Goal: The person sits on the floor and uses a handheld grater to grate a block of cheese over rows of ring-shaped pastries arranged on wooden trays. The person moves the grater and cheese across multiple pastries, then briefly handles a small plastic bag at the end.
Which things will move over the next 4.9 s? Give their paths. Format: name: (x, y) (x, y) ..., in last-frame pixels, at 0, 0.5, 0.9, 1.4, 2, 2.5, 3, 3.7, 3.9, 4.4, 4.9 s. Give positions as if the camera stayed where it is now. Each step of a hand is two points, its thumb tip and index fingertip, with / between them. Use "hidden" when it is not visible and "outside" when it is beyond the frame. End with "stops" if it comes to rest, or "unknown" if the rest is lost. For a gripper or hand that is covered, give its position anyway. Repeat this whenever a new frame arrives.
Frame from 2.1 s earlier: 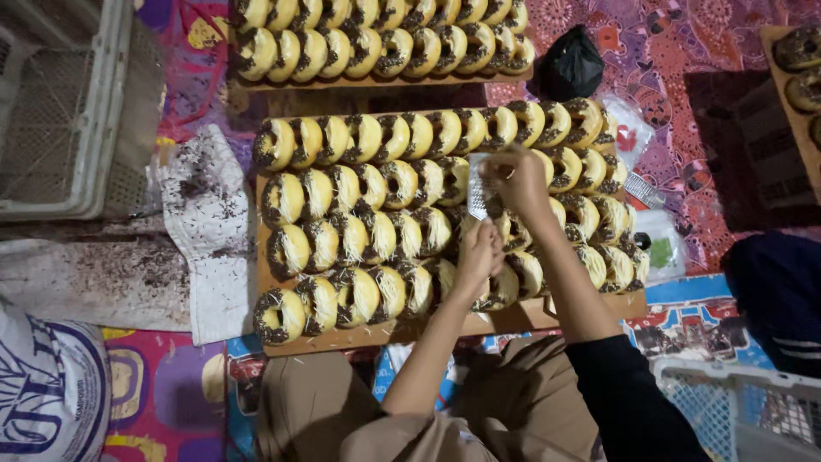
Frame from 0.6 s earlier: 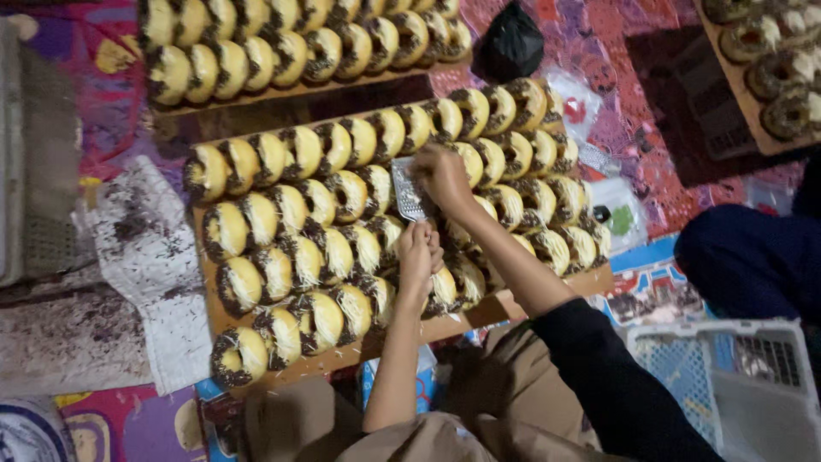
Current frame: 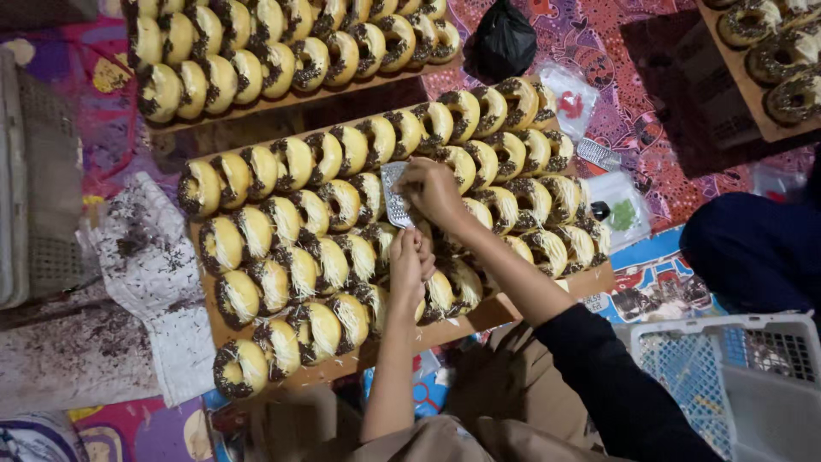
metal handheld grater: (398, 196) (265, 241) (294, 253) (337, 270) (429, 190) (430, 191) (469, 240) (453, 178) (473, 204) (475, 169) (494, 205)
pale yellow cheese block: (509, 305) (509, 305) (509, 305) (574, 337) (442, 174) (440, 173) (449, 160) (465, 155) (465, 151) (513, 147) (487, 146)
left hand: (410, 224)/(419, 241) (261, 311)/(274, 311) (107, 383)/(112, 397) (351, 324)/(359, 336) (447, 221)/(462, 219) (448, 216)/(465, 220) (477, 266)/(486, 286) (471, 205)/(484, 210) (484, 232)/(496, 239) (488, 201)/(499, 203) (503, 228)/(514, 242)
right hand: (406, 175)/(398, 172) (449, 266)/(443, 241) (551, 315)/(582, 292) (556, 327)/(570, 311) (438, 180)/(437, 151) (438, 183)/(436, 156) (446, 167)/(440, 141) (459, 164)/(457, 140) (455, 156)/(454, 135) (499, 158)/(496, 133) (476, 154)/(472, 135)

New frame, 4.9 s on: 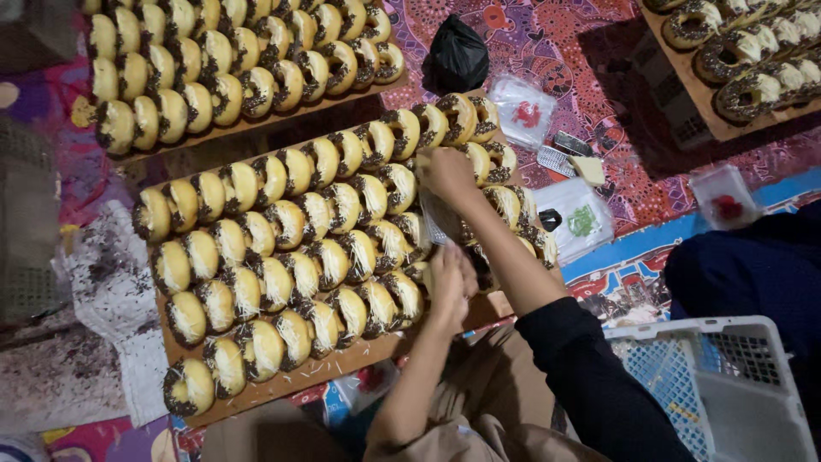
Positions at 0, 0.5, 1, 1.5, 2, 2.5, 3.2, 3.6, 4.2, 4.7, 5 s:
metal handheld grater: (439, 219) (445, 176) (459, 213) (478, 165) (508, 202) (504, 162) (412, 295) outside (92, 319) (134, 198) (154, 184)
pale yellow cheese block: (425, 163) (458, 158) (445, 151) (491, 150) (497, 135) (505, 147) (559, 168) (562, 325) (423, 265) (140, 177) (139, 175)
left hand: (449, 243)/(459, 256) (462, 204)/(475, 204) (469, 238)/(477, 251) (493, 196)/(503, 198) (513, 231)/(521, 246) (520, 189)/(532, 191) (392, 347)/(406, 355) outside (121, 344)/(137, 350) (151, 227)/(171, 239) (177, 209)/(191, 214)
right hand: (423, 170)/(418, 151) (456, 169)/(450, 143) (446, 155)/(444, 146) (488, 156)/(486, 134) (493, 143)/(493, 127) (509, 153)/(513, 148) (567, 168)/(564, 155) (555, 351)/(566, 310) (419, 262)/(421, 257) (143, 184)/(138, 153) (128, 173)/(131, 154)

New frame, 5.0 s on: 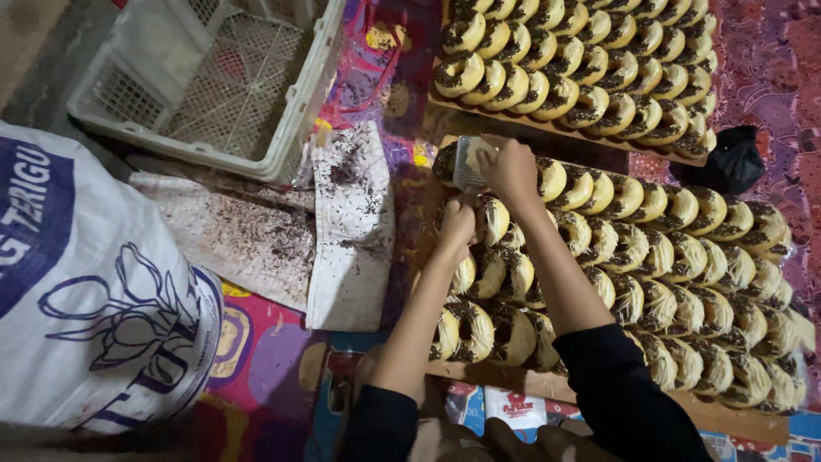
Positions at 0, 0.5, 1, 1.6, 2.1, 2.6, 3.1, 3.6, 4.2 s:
metal handheld grater: (468, 164) (467, 168) (470, 166) (467, 172) (396, 174) (411, 144) (410, 144) (352, 193) (461, 166)
pale yellow cheese block: (480, 155) (482, 152) (496, 149) (476, 154) (488, 152) (503, 149) (491, 137) (501, 134) (473, 156)
left hand: (469, 193)/(479, 204) (468, 197)/(475, 212) (474, 197)/(484, 212) (477, 200)/(484, 212) (411, 213)/(426, 223) (426, 179)/(439, 192) (416, 172)/(429, 189) (365, 197)/(374, 202) (466, 197)/(473, 212)
right hand: (479, 151)/(486, 136) (472, 161)/(483, 140) (491, 159)/(498, 131) (471, 156)/(475, 141) (485, 152)/(492, 138) (495, 148)/(501, 133) (485, 138)/(492, 121) (494, 140)/(501, 118) (468, 160)/(472, 137)

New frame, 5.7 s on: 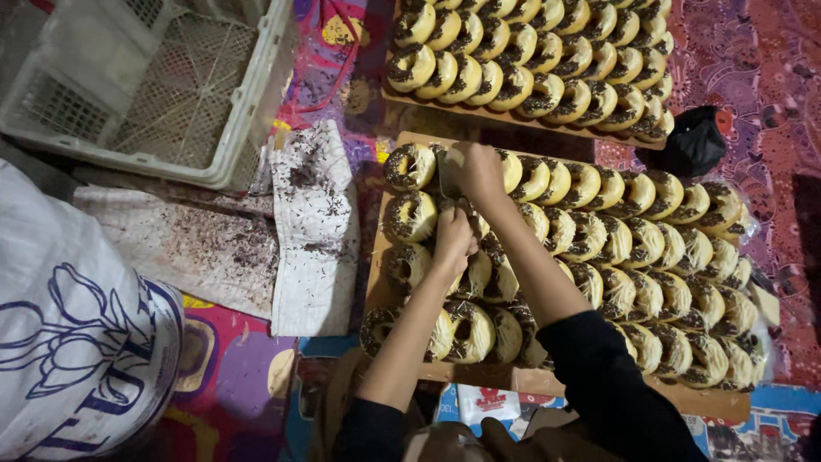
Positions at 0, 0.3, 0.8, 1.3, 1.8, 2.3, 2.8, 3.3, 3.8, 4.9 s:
metal handheld grater: (450, 177) (455, 219) (447, 185) (424, 205) (666, 422) (579, 333) (452, 181) (446, 173) (489, 226) (506, 187)
pale yellow cheese block: (455, 159) (449, 159) (493, 162) (532, 214) (784, 446) (733, 424) (484, 176) (459, 167) (469, 154) (529, 180)
left hand: (462, 204)/(467, 216) (457, 246)/(469, 264) (464, 211)/(471, 228) (504, 252)/(474, 259) (592, 424)/(605, 419) (580, 386)/(578, 400) (449, 214)/(457, 226) (460, 203)/(472, 215) (490, 253)/(503, 270) (511, 218)/(524, 228)
right hand: (451, 165)/(455, 146) (445, 159)/(448, 144) (484, 165)/(489, 142) (544, 227)/(539, 197) outside/(792, 425) (749, 446)/(734, 412) (491, 189)/(494, 163) (459, 173)/(461, 154) (469, 153)/(474, 147) (526, 182)/(526, 170)

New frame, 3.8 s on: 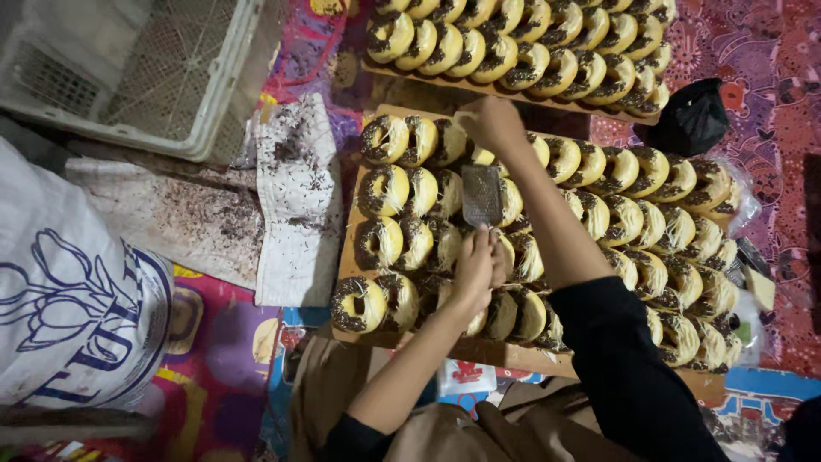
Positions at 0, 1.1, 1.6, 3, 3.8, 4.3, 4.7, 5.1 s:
metal handheld grater: (481, 195) (501, 155) (527, 203) (566, 214) (618, 182) (617, 213) (637, 169) (649, 221)
pale yellow cheese block: (463, 121) (525, 147) (539, 147) (578, 151) (642, 161) (611, 155) (647, 168) (677, 168)
left hand: (482, 223)/(494, 240) (506, 187)/(518, 197) (526, 234)/(534, 253) (561, 244)/(566, 267) (608, 215)/(614, 235) (609, 242)/(615, 261) (632, 200)/(645, 212) (640, 245)/(646, 265)
right hand: (463, 119)/(469, 112) (522, 149)/(522, 136) (539, 144)/(542, 138) (577, 149)/(587, 146) (637, 153)/(647, 150) (617, 154)/(624, 151) (650, 167)/(659, 167) (670, 156)/(672, 162)

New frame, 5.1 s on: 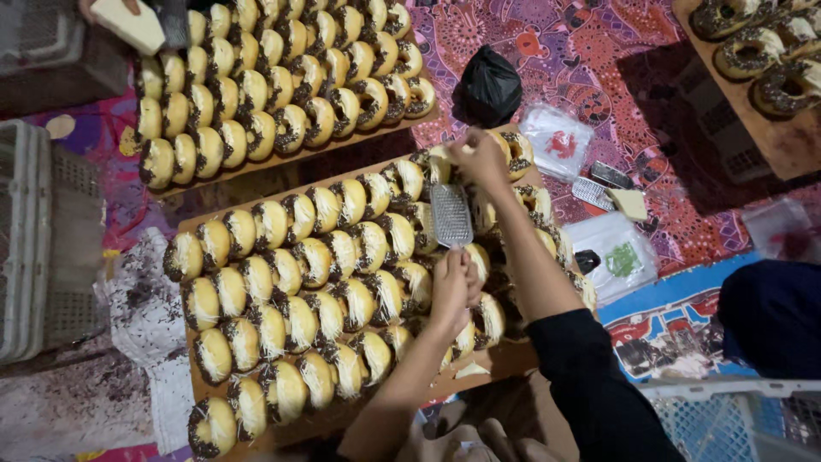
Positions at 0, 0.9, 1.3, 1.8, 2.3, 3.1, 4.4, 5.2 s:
metal handheld grater: (450, 216) (474, 184) (490, 157) (522, 153) (529, 176) (504, 175) (433, 172) (449, 253)
pale yellow cheese block: (464, 150) (528, 128) (488, 137) (559, 119) (525, 137) (493, 139) hidden (511, 166)
left hand: (454, 240)/(466, 256) (480, 210)/(489, 228) (501, 179)/(512, 190) (522, 183)/(528, 199) (529, 197)/(535, 213) (509, 200)/(514, 217) (445, 195)/(451, 210) (453, 293)/(464, 317)
right hand: (451, 144)/(458, 147) (506, 122)/(509, 127) (493, 138)/(503, 134) (545, 112)/(545, 117) (525, 131)/(536, 131) (505, 132)/(515, 129) (435, 158)/(446, 148) (514, 182)/(510, 160)

